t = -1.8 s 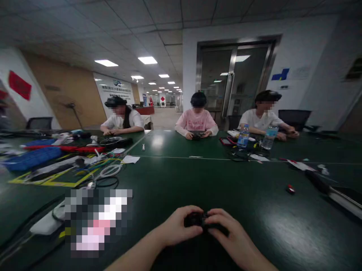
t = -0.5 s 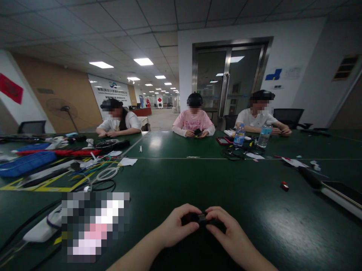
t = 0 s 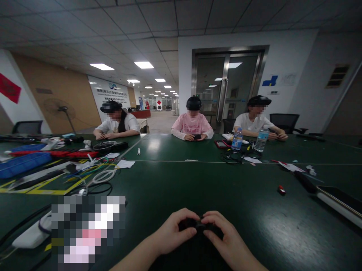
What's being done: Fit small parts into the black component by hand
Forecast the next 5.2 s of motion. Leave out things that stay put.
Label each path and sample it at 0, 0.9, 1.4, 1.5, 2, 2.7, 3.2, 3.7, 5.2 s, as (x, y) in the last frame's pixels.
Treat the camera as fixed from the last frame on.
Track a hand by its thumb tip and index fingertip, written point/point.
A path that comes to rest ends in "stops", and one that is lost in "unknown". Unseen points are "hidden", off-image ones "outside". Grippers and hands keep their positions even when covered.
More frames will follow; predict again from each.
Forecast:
left hand: (196, 232)/(200, 221) (194, 234)/(197, 211) (195, 234)/(198, 213) (195, 234)/(199, 213) (194, 234)/(198, 212) (195, 237)/(198, 218) (194, 238)/(199, 214) (194, 238)/(200, 218) (196, 238)/(201, 229)

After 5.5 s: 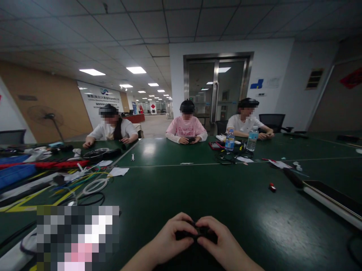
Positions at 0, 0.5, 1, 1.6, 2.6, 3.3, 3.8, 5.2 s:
small silver and black USB dongle: (198, 231) hidden hidden hidden (197, 232) (195, 233) (196, 232) (222, 205)
left hand: (193, 242)/(199, 238) (192, 243)/(200, 238) (193, 242)/(199, 238) (193, 242)/(200, 236) (192, 246)/(197, 220) (192, 247)/(197, 224) stops
right hand: (201, 240)/(195, 229) (201, 241)/(195, 229) (201, 240)/(195, 231) (201, 240)/(195, 231) (199, 239)/(195, 231) (199, 240)/(194, 233) (200, 239)/(194, 231) (220, 210)/(219, 200)

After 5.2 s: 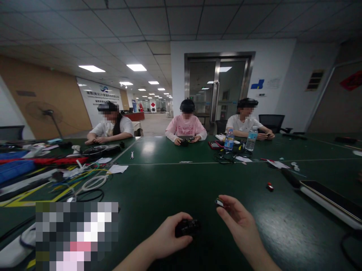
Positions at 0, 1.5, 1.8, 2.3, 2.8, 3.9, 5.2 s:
small silver and black USB dongle: (219, 202) (194, 231) (194, 228) (194, 229) (195, 228) (195, 227) (194, 230)
right hand: (217, 208)/(217, 199) (197, 235)/(192, 229) (199, 235)/(193, 223) (199, 238)/(193, 222) (199, 236)/(193, 221) (198, 234)/(198, 232) (197, 239)/(191, 228)

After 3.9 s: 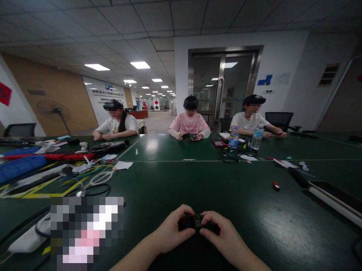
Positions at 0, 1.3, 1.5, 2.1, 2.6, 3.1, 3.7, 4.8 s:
small silver and black USB dongle: (199, 223) (198, 226) (198, 227) (198, 227) (197, 226) (197, 225) (196, 225) (224, 199)
right hand: (202, 230)/(202, 228) (201, 235)/(195, 224) (200, 233)/(195, 226) (201, 233)/(196, 225) (201, 235)/(196, 226) (201, 233)/(195, 222) (199, 230)/(194, 224) (223, 204)/(221, 197)

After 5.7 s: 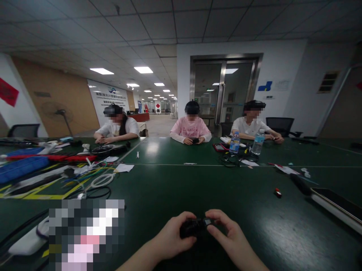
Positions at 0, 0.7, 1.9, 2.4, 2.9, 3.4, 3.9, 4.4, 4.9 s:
small silver and black USB dongle: (208, 222) (200, 230) (198, 232) (199, 232) (199, 231) stops
right hand: (208, 225)/(204, 219) (202, 234)/(198, 228) (202, 241)/(196, 235) (204, 239)/(199, 235) (205, 237)/(199, 233) (205, 237)/(201, 235) (204, 236)/(199, 225) (203, 236)/(198, 229) (203, 233)/(199, 226)

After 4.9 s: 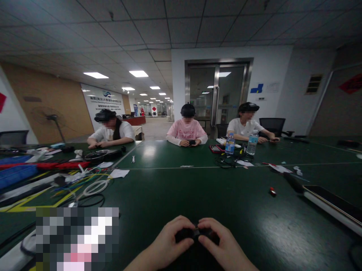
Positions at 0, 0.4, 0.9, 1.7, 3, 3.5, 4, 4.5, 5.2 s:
left hand: (191, 242)/(197, 232) (189, 244)/(191, 229) (191, 243)/(197, 232) (189, 243)/(194, 222) (191, 240)/(194, 226) (191, 244)/(194, 217) (193, 245)/(197, 226) (195, 250)/(197, 229) (195, 247)/(196, 227)

